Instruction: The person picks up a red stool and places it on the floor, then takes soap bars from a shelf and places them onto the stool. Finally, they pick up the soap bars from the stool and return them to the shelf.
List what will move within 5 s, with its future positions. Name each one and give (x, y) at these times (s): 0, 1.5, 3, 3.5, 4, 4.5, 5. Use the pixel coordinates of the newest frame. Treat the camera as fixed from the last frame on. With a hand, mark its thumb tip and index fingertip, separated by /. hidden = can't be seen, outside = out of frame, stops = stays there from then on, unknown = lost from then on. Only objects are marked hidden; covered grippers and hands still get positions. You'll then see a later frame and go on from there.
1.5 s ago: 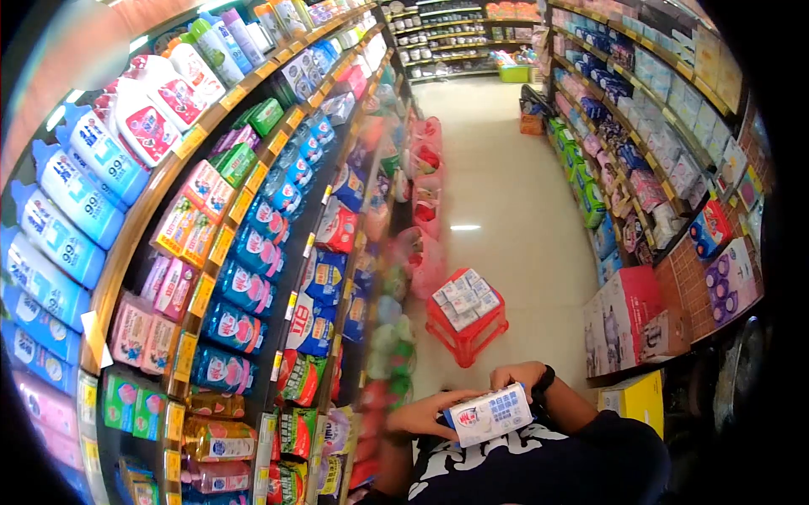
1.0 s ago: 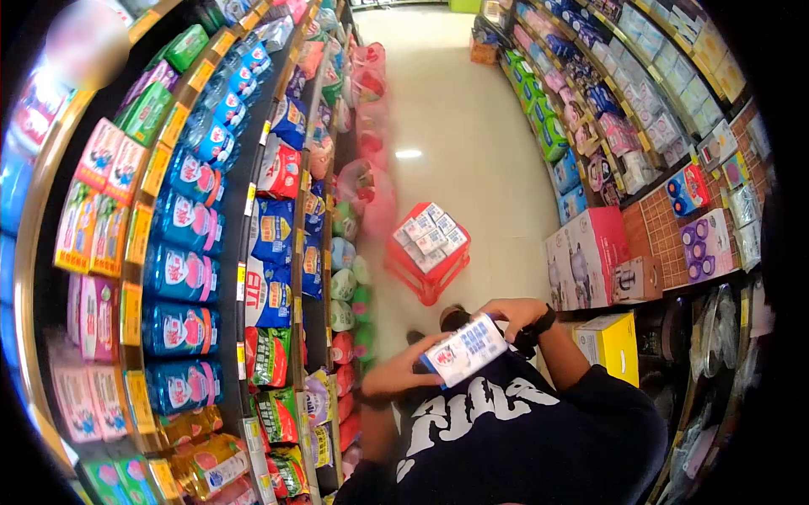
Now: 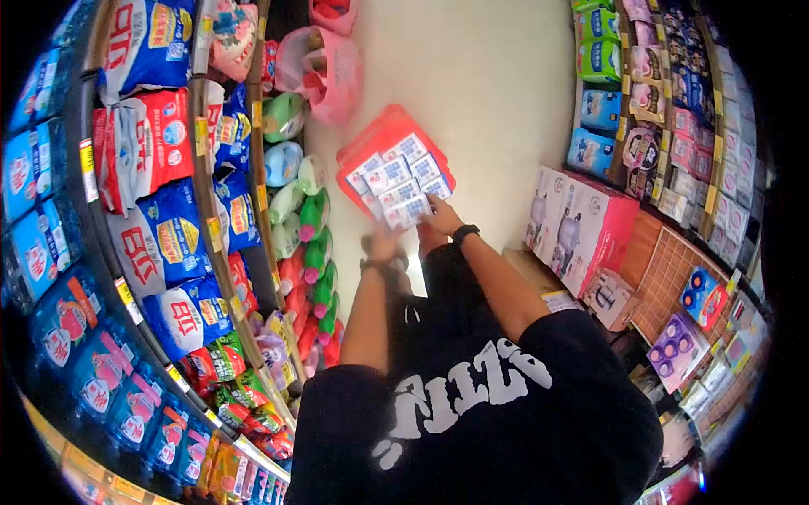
white and blue soap bar: (408, 212) (369, 196) outside outside outside outside outside
left hand: (398, 226)/(392, 217) (351, 211)/(347, 212) outside outside outside outside outside
right hand: (418, 216)/(421, 192) (388, 193)/(394, 187) outside outside outside outside outside

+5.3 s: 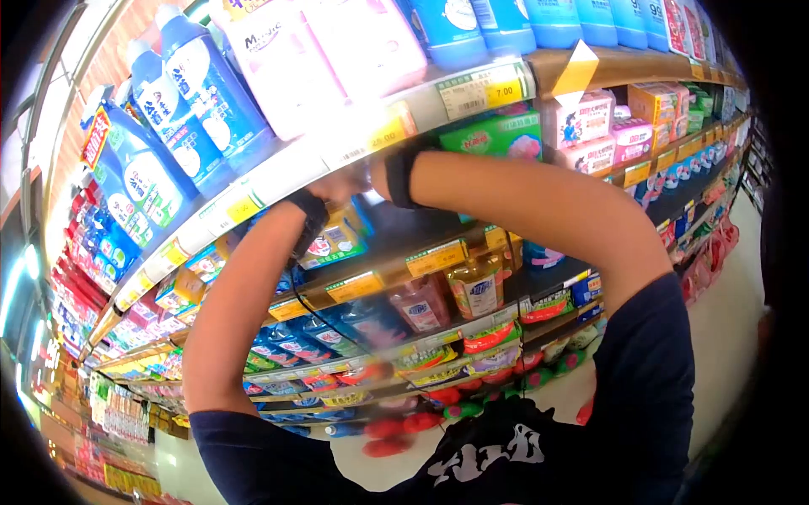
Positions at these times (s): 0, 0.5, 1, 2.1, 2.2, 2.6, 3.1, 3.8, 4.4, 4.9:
left hand: (363, 182)/(363, 159) (355, 158)/(353, 142) (343, 152)/(343, 143) (394, 155)/(403, 162) (413, 162)/(415, 173) (446, 214)/(428, 197) (593, 418)/(614, 375) (640, 379)/(636, 388) (647, 384)/(644, 381) (659, 379)/(653, 378)
right hand: (375, 166)/(371, 163) (370, 147)/(368, 145) (350, 135)/(347, 133) (351, 223)/(355, 206) (358, 230)/(363, 210) (473, 295)/(483, 270) (709, 329)/(708, 325) (660, 421)/(658, 425) (665, 390)/(670, 394) (665, 389)/(666, 394)

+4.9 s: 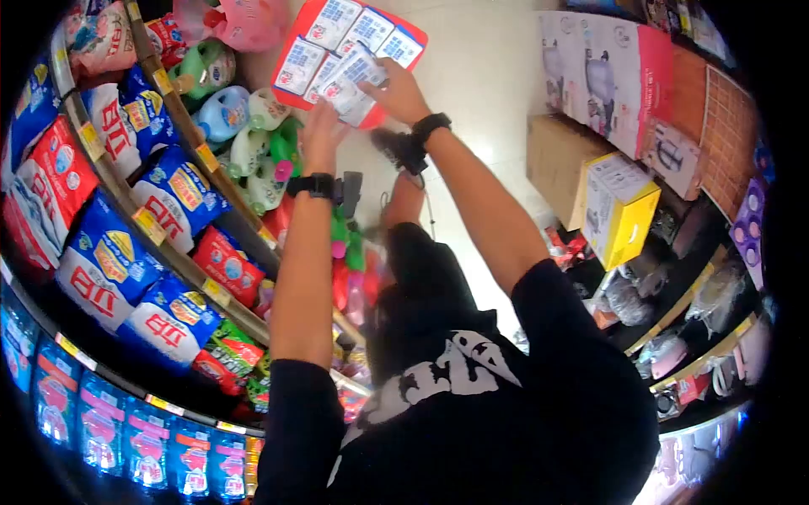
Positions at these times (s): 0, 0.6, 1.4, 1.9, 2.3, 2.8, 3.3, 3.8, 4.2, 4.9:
white and blue soap bar: (351, 83) (353, 244) (297, 442) outside outside outside outside outside outside outside
left hand: (329, 107)/(324, 100) (341, 256)/(326, 240) (312, 447)/(287, 443) outside outside outside outside outside outside outside
right hand: (361, 87)/(375, 66) (369, 255)/(366, 213) (311, 453)/(288, 451) outside outside outside outside outside outside outside

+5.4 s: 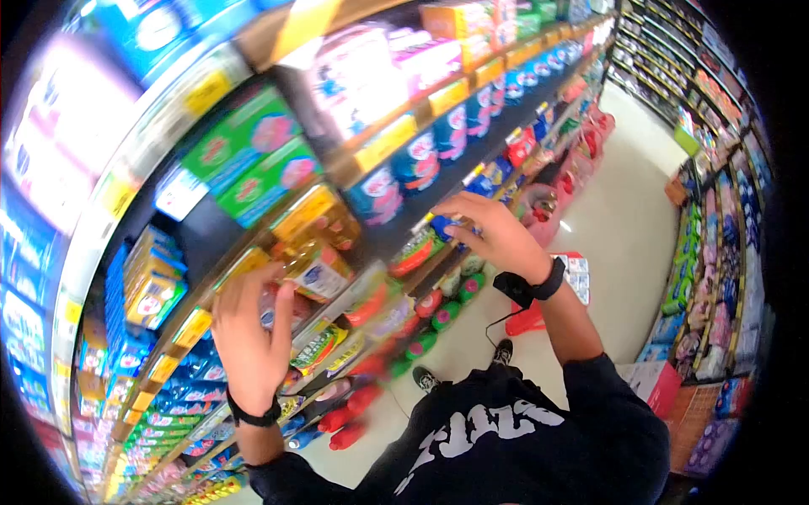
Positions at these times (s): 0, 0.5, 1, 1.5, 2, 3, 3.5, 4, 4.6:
white and blue soap bar: (569, 280) (569, 280) (569, 280) (569, 280) (570, 281) (549, 276) (528, 252) (451, 252) (249, 278)
left hand: (283, 288)/(277, 274) (446, 248)/(447, 251) (495, 297)/(503, 298) (560, 289)/(558, 296) (568, 281)/(562, 282) (543, 273)/(539, 270) (523, 258)/(517, 252) (448, 293)/(433, 273) (264, 342)/(217, 326)
right hand: (453, 232)/(442, 213) (611, 262)/(608, 260) (602, 320)/(599, 319) (594, 296)/(590, 299) (581, 281)/(586, 280) (561, 279)/(568, 274) (544, 257)/(550, 245) (483, 252)/(488, 231) (303, 328)/(284, 274)

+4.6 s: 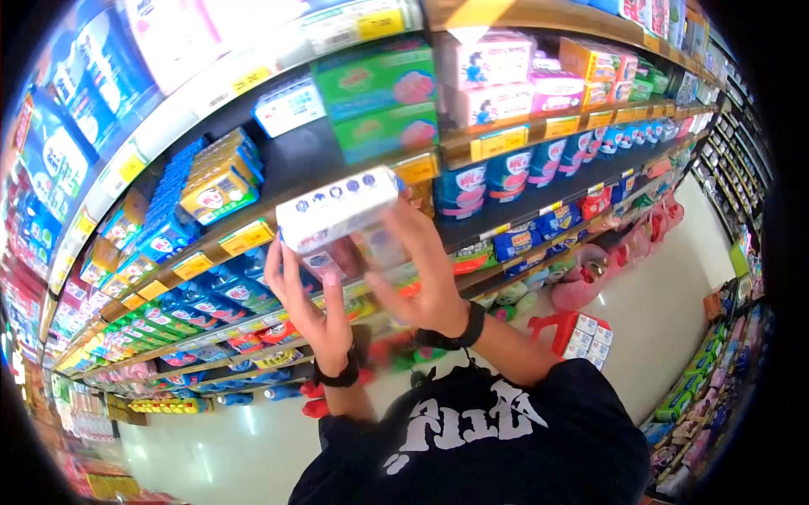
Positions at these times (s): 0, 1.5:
white and blue soap bar: (339, 208) (281, 107)
left hand: (330, 273)/(290, 238) (266, 107)/(290, 110)
right hand: (378, 273)/(388, 213) (283, 162)/(295, 147)

